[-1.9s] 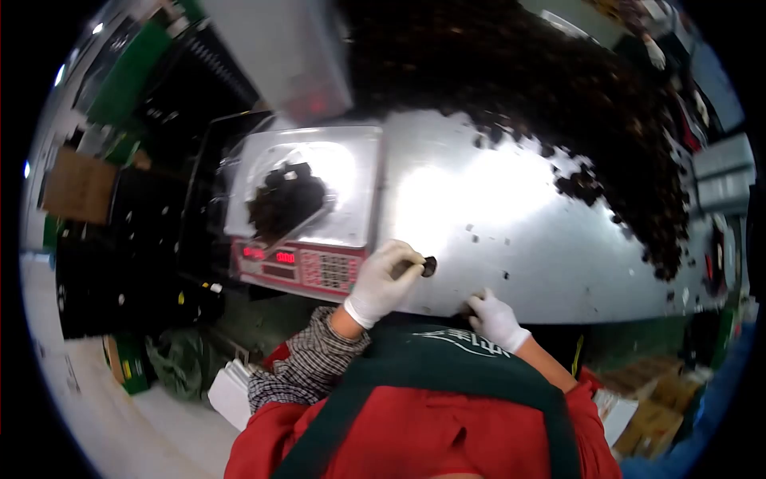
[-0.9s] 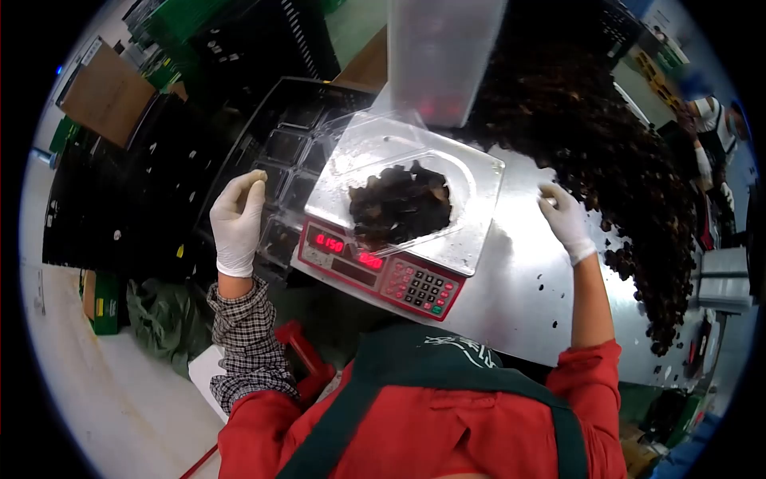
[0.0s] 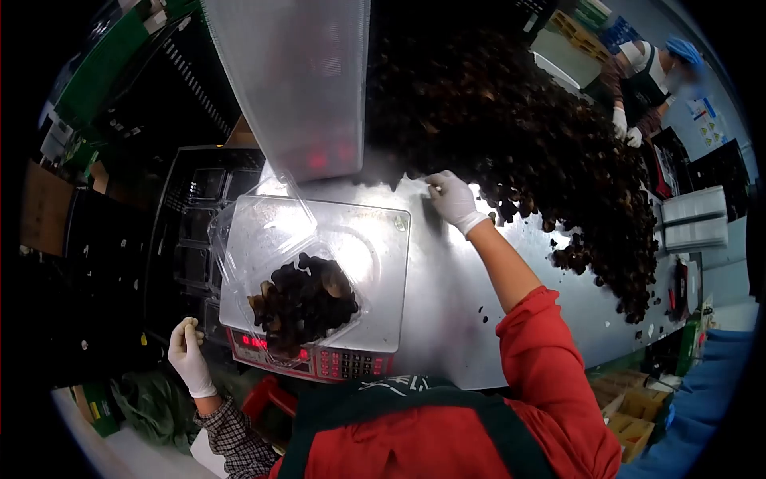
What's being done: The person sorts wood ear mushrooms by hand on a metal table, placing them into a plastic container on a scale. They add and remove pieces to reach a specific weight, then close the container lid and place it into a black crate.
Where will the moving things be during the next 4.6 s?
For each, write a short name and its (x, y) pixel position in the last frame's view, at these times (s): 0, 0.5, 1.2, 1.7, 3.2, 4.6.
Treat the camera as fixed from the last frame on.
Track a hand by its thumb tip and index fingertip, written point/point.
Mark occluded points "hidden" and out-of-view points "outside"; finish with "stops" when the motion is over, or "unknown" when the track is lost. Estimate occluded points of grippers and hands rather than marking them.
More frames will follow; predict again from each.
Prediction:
clear plastic clamshell container: (287, 278) (287, 278) (293, 276) (302, 299) hidden hidden
single wood ear mushroom piece: (426, 184) (393, 180) hidden hidden hidden hidden
left hand: (188, 325)/(190, 317) (192, 325)/(193, 318) (212, 342)/(217, 331) (229, 378)/(265, 349) (154, 257)/(137, 253) unknown
right hand: (429, 188)/(426, 181) (402, 172)/(400, 166) (308, 256)/(308, 229) (278, 251)/(282, 225) (527, 303)/(525, 289) (545, 323)/(546, 315)

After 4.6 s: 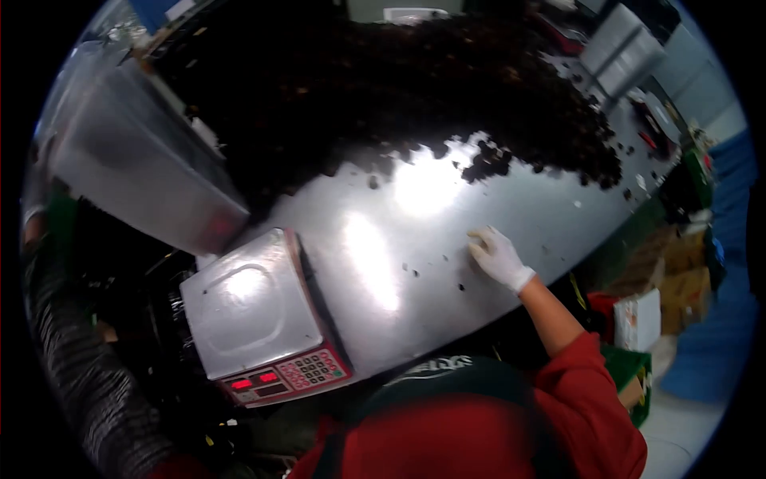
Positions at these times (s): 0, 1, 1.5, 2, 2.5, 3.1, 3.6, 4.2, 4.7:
clear plastic clamshell container: hidden (192, 324) (240, 330) stops
small bunch of wood ear mushrooms: (483, 165) (483, 165) (483, 165) (518, 152) (529, 164) (524, 168) (496, 201) (230, 346) (255, 337)
small bunch of wood ear mushrooms: hidden hidden hidden (475, 168) (485, 163) (480, 148) (483, 218) (242, 366) (272, 341)
right hand: (472, 245)/(471, 236) (492, 236)/(492, 229) (489, 163)/(484, 156) (520, 177)/(520, 171) (530, 173)/(531, 166) (527, 174)/(525, 163) (501, 212)/(496, 195) (257, 363)/(234, 348) (364, 327)/(359, 291)

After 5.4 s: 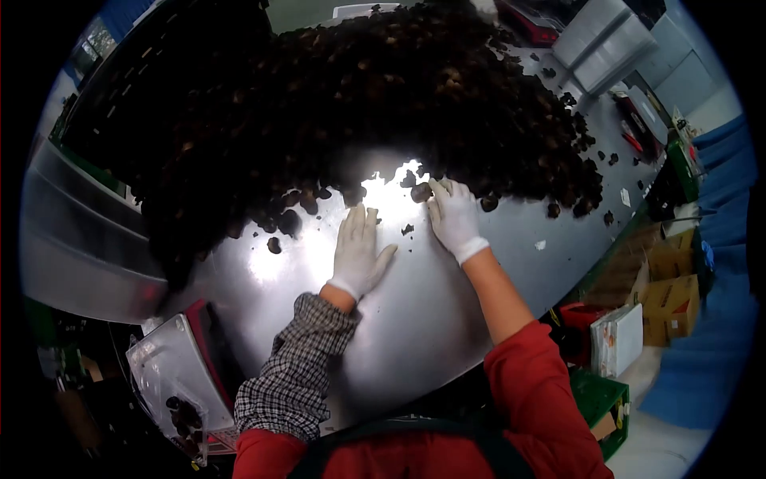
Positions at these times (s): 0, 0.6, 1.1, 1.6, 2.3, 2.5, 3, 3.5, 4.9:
left hand: (391, 244)/(368, 208) (435, 221)/(408, 183) (428, 254)/(403, 213) (366, 282)/(338, 249) (337, 327)/(318, 302) (340, 327)/(319, 301) (298, 283)/(268, 258) (218, 148)/(186, 138) (240, 188)/(215, 174)
right hand: (432, 201)/(433, 183) (437, 179)/(429, 169) (469, 234)/(458, 217) (440, 322)/(445, 287) (453, 292)/(475, 264) (564, 302)/(588, 295) (516, 248)/(529, 226) (282, 136)/(264, 112) (284, 168)/(280, 141)

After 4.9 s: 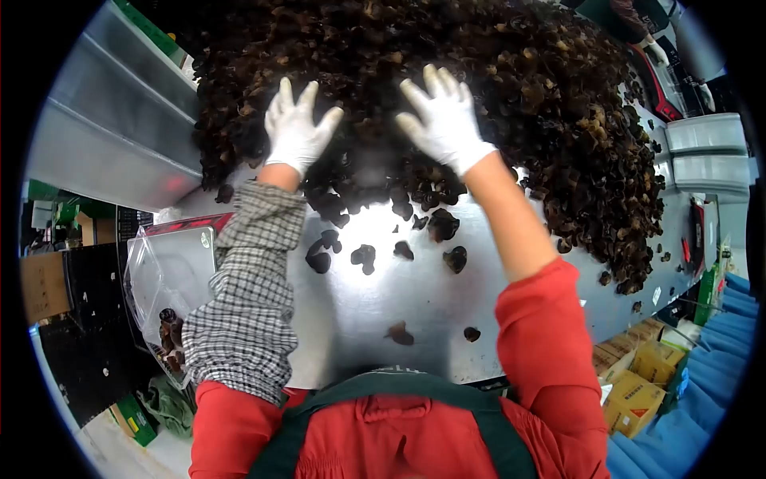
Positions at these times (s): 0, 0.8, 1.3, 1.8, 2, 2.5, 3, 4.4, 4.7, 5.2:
left hand: (337, 111)/(311, 82) (348, 324)/(333, 286) (343, 359)/(323, 321) (303, 347)/(277, 322) (302, 353)/(276, 328) (316, 368)/(308, 352) (288, 313)/(271, 293) (373, 290)/(383, 280) (429, 379)/(442, 352) (380, 254)/(381, 213)
right hand: (402, 115)/(409, 83) (343, 329)/(341, 287) (346, 374)/(341, 341) (319, 373)/(306, 349) (363, 331)/(342, 320) (388, 337)/(381, 322) (412, 303)/(414, 296) (504, 347)/(501, 337) (539, 335)/(539, 318) (441, 247)/(421, 223)

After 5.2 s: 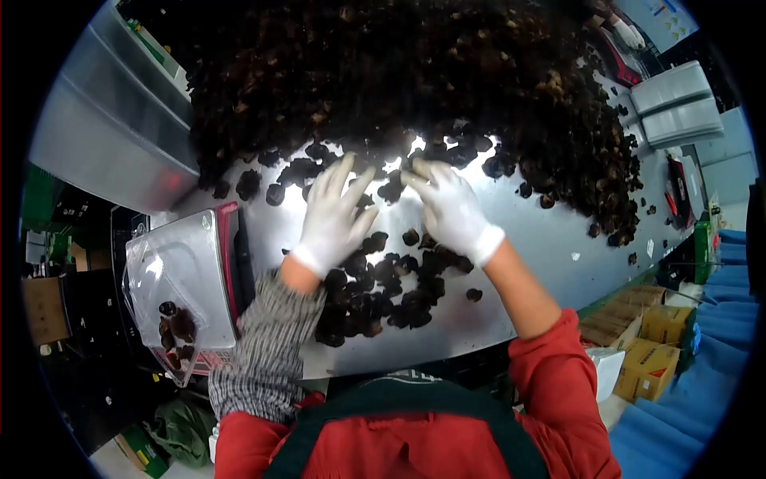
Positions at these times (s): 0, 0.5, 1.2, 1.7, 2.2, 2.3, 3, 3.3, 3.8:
large handful of wood ear mushrooms: (383, 287) (383, 287) (383, 287) (371, 299) (384, 306) (385, 299) (133, 315) (166, 326) (176, 319)
left hand: (374, 210)/(370, 170) (335, 269)/(328, 257) (327, 350)/(273, 305) (360, 361)/(322, 293) (375, 342)/(384, 293) (373, 318)/(385, 273) (137, 352)/(124, 302) (168, 342)/(133, 307) (135, 352)/(116, 322)
right hand: (429, 198)/(408, 177) (455, 243)/(438, 230) (471, 307)/(501, 265) (422, 333)/(428, 268) (400, 340)/(387, 297) (404, 321)/(388, 279) (147, 339)/(127, 305) (166, 323)/(142, 305) (173, 299)/(161, 293)

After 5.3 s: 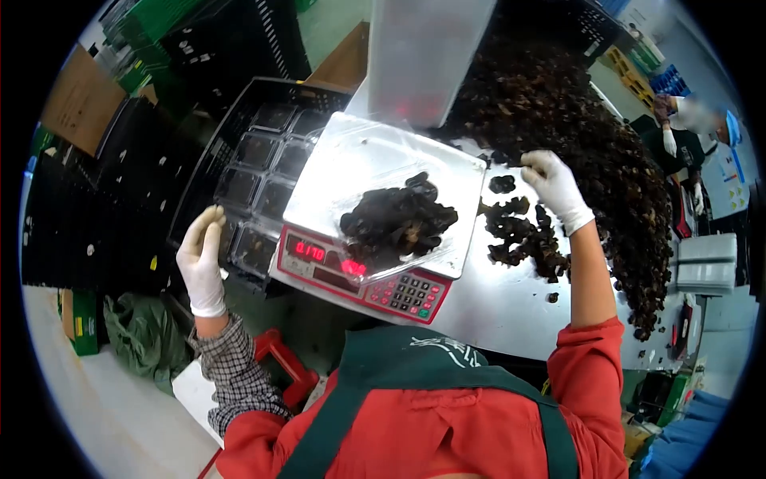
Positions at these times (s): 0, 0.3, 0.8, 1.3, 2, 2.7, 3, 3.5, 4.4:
clear plastic clamshell container: (397, 210) (397, 210) (391, 215) (401, 221) (405, 225) (381, 199) (290, 174) (272, 151) hidden
large handful of wood ear mushrooms: (397, 223) (397, 223) (397, 223) (400, 213) (405, 219) (380, 200) (294, 174) (272, 154) hidden
left hand: (214, 225)/(212, 208) (224, 242)/(223, 226) (295, 257)/(323, 233) (349, 265)/(341, 242) (365, 277)/(354, 254) (319, 268)/(309, 248) (259, 217)/(271, 197) (266, 147)/(257, 155) outside
right hand: (524, 173)/(524, 159) (455, 117)/(452, 133) (445, 166)/(440, 153) (454, 217)/(465, 185) (466, 236)/(462, 230) (454, 232)/(462, 228) (331, 235)/(336, 232) (553, 293)/(552, 287) (515, 313)/(518, 319)

